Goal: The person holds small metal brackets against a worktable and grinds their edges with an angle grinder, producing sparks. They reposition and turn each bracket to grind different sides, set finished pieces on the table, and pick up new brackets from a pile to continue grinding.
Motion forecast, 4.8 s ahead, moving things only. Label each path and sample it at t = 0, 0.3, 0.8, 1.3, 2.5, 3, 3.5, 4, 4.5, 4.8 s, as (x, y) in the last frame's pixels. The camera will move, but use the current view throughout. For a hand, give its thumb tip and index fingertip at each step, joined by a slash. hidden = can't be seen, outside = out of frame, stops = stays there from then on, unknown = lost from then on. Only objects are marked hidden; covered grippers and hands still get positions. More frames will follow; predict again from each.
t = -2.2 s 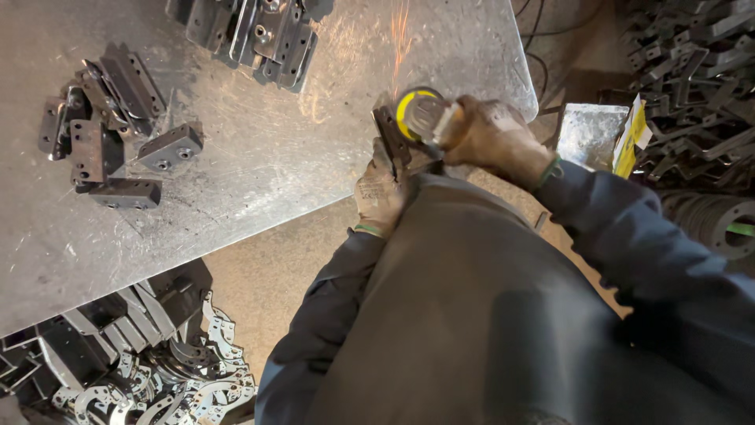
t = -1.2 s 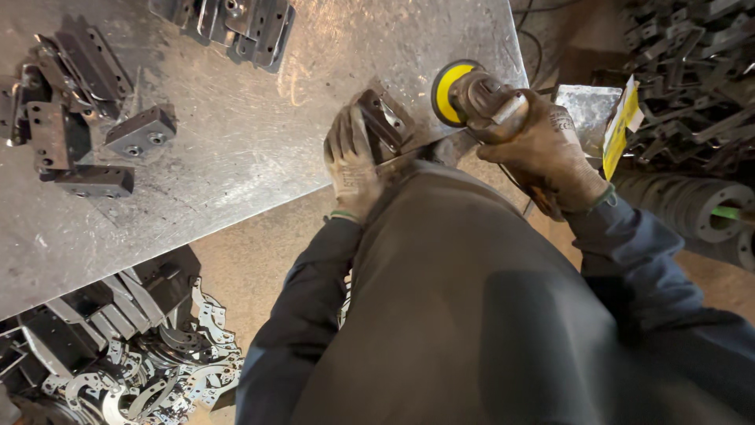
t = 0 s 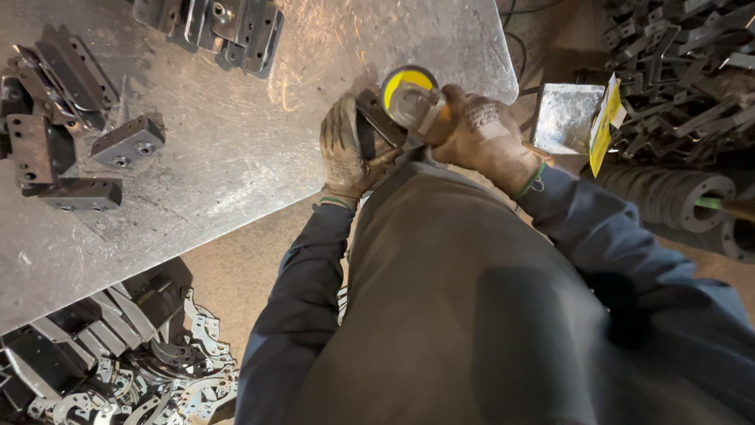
angle grinder with yellow disc: (425, 110) (427, 102) (412, 116) (443, 123) (425, 95) (428, 81) (437, 82) (465, 90) (417, 89) (396, 98)
dark metal angle bracket with holes: (379, 122) (380, 119) (370, 123) (372, 114) (367, 115) (367, 118) (362, 131) (362, 137) stops
left hand: (401, 148)/(348, 100) (398, 148)/(344, 100) (399, 147)/(347, 100) (396, 139)/(341, 95) (341, 126)/(347, 104) (349, 125)/(346, 115) (343, 144)/(344, 126) (352, 144)/(332, 124) (351, 150)/(340, 133) (348, 148)/(341, 131)
right hand: (436, 154)/(446, 97) (439, 148)/(450, 88) (425, 161)/(433, 101) (456, 166)/(468, 107) (442, 144)/(447, 80) (439, 128)/(452, 62) (441, 127)/(453, 72) (457, 136)/(473, 81) (415, 137)/(437, 69) (402, 146)/(420, 77)

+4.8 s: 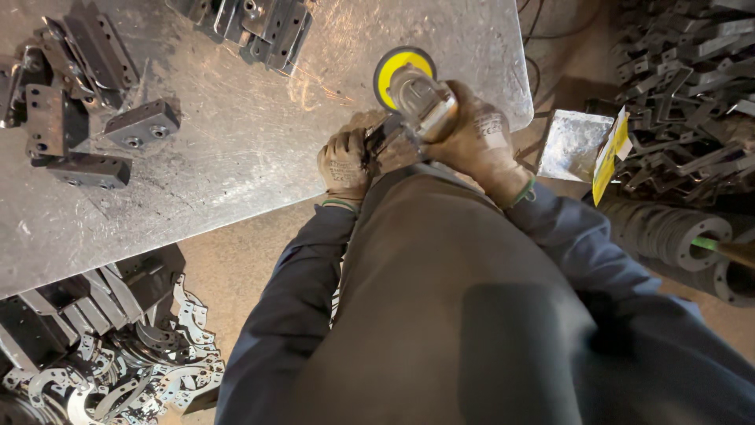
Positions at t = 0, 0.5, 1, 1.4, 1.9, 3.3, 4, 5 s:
angle grinder with yellow disc: (421, 99) (416, 101) (418, 95) (413, 94) (406, 99) (434, 91) (482, 82) hidden
left hand: (368, 146)/(362, 129) (367, 146)/(359, 130) (367, 142)/(362, 126) (368, 141)/(360, 125) (367, 143)/(361, 126) (460, 162)/(463, 139) (503, 172)/(490, 130) unknown
right hand: (423, 146)/(446, 81) (422, 149)/(444, 82) (423, 143)/(448, 77) (416, 140)/(441, 76) (416, 126)/(437, 75) (428, 130)/(426, 90) (476, 129)/(476, 104) (385, 148)/(369, 131)

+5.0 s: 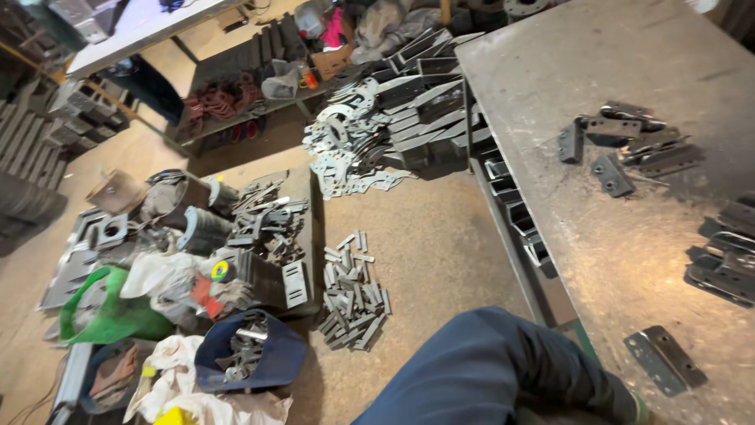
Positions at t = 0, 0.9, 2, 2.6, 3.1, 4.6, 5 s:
dark metal angle bracket with holes: (663, 360) (650, 333) (665, 334) (675, 339) (685, 339) (677, 345) (679, 348)
right hand: (677, 336)/(692, 322) outside outside (649, 419)/outside (628, 408)/outside (655, 422)/(685, 421) (674, 423)/(698, 415)

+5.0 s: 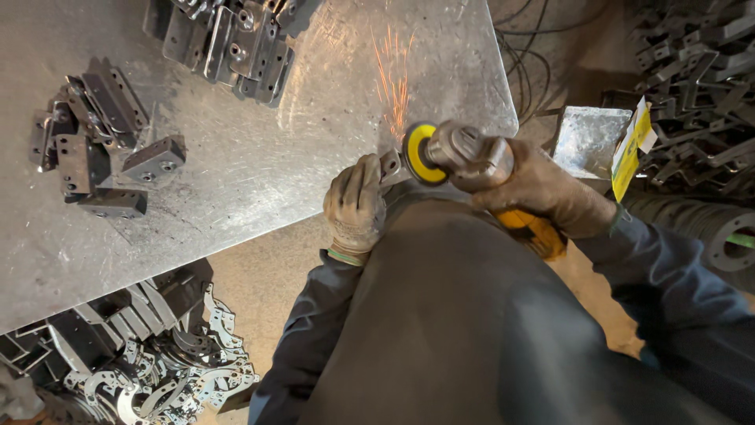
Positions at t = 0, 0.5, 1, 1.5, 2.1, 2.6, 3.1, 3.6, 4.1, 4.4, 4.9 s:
angle grinder with yellow disc: (474, 163) (495, 158) (477, 160) (451, 161) (496, 156) (497, 155) (462, 164) (476, 162) (479, 167) (491, 162) (463, 160)
dark metal angle bracket with holes: (388, 169) (346, 167) (368, 175) (372, 179) (358, 174) (362, 174) (387, 180) (393, 176) (387, 171) (360, 171) (372, 172)
left hand: (371, 182)/(372, 157) (350, 163)/(329, 141) (364, 174)/(357, 163) (373, 185)/(366, 167) (349, 172)/(336, 166) (354, 175)/(351, 161) (386, 187)/(386, 158) (383, 190)/(378, 159) (373, 180)/(361, 157) (355, 174)/(339, 157) (364, 181)/(362, 163)
right hand: (472, 206)/(455, 165) (481, 197)/(471, 156) (468, 205)/(469, 146) (450, 211)/(446, 153) (479, 194)/(476, 154) (480, 196)/(479, 154) (472, 211)/(475, 138) (472, 205)/(466, 155) (476, 209)/(468, 161) (481, 203)/(477, 156) (465, 207)/(464, 141)

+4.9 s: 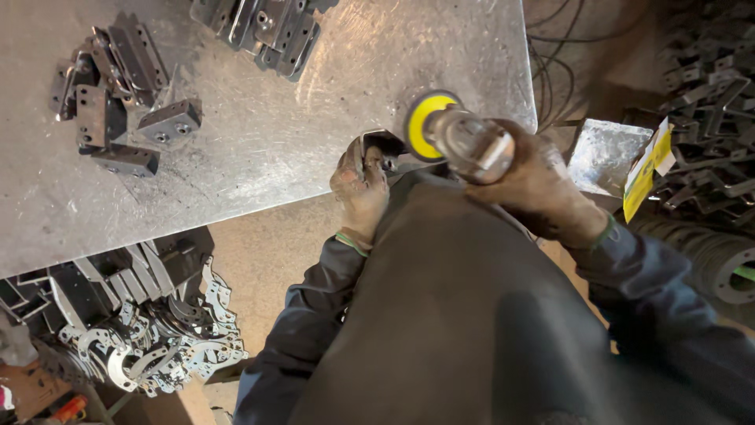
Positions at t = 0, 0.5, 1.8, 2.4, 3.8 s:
angle grinder with yellow disc: (472, 144) (457, 148) (519, 147) (502, 145) (461, 147)
dark metal angle bracket with holes: (380, 150) (373, 147) (370, 152) (389, 151) (400, 171)
left hand: (371, 158)/(371, 140) (365, 157)/(366, 145) (364, 171)/(356, 145) (390, 165)/(390, 161) (406, 183)/(402, 172)
right hand: (468, 191)/(475, 126) (456, 193)/(466, 129) (503, 187)/(513, 144) (484, 190)/(488, 141) (459, 194)/(479, 122)

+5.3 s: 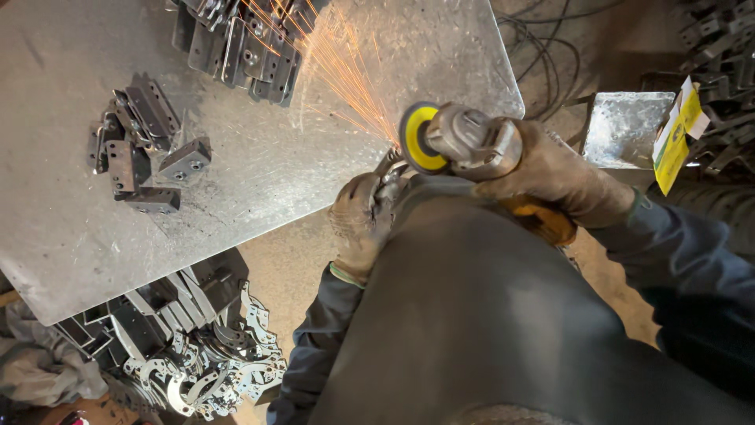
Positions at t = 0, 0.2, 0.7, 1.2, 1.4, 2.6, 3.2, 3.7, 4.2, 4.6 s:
angle grinder with yellow disc: (481, 148) (491, 147) (497, 152) (510, 141) (501, 141) (513, 126) (482, 128) (482, 125) (514, 125) (509, 127)
dark metal angle bracket with holes: (390, 172) (390, 189) (397, 195) (390, 188) (392, 183) (363, 165) (386, 164) (387, 160) (368, 154) (375, 151)
left hand: (390, 188)/(378, 172) (386, 200)/(388, 180) (388, 205)/(395, 185) (382, 191)/(380, 176) (379, 201)/(382, 179) (335, 161)/(342, 169) (391, 166)/(383, 152) (380, 181)/(372, 161) (360, 176)/(349, 169) (376, 172)/(371, 147)
right hand: (477, 196)/(459, 148) (480, 193)/(463, 149) (492, 201)/(471, 152) (499, 183)/(480, 147) (498, 191)/(478, 143) (503, 166)/(487, 127) (478, 179)/(462, 131) (474, 170)/(458, 130) (501, 167)/(493, 133) (499, 173)/(489, 137)

